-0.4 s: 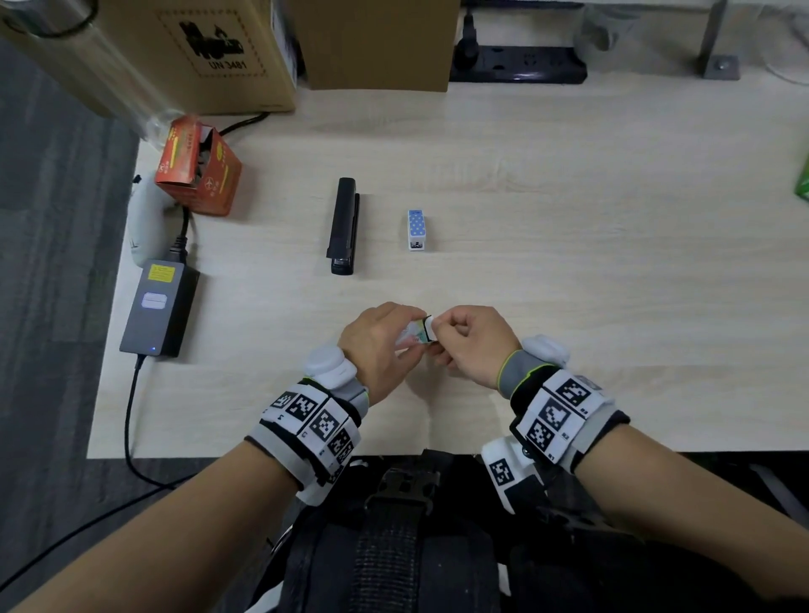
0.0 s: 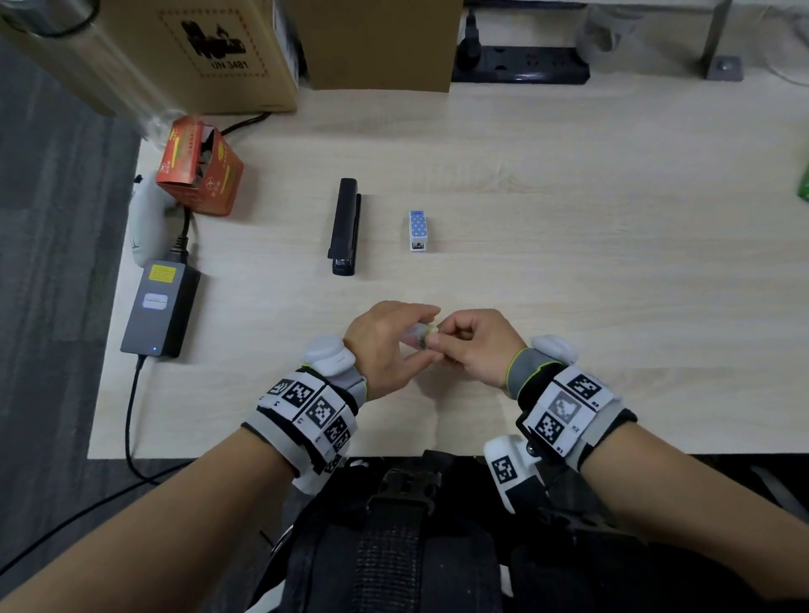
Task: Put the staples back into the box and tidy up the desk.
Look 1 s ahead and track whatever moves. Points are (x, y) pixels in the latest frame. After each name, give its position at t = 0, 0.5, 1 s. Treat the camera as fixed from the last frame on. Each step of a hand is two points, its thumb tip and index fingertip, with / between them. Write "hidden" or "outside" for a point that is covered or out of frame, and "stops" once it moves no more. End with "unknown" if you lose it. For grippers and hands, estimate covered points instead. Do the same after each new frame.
small green and white staple box: (422, 335) (430, 311) (479, 258)
left hand: (437, 353)/(434, 309) (427, 329)/(438, 280) (472, 270)/(491, 233)
right hand: (427, 337)/(433, 346) (445, 340)/(450, 351) (465, 346)/(475, 357)

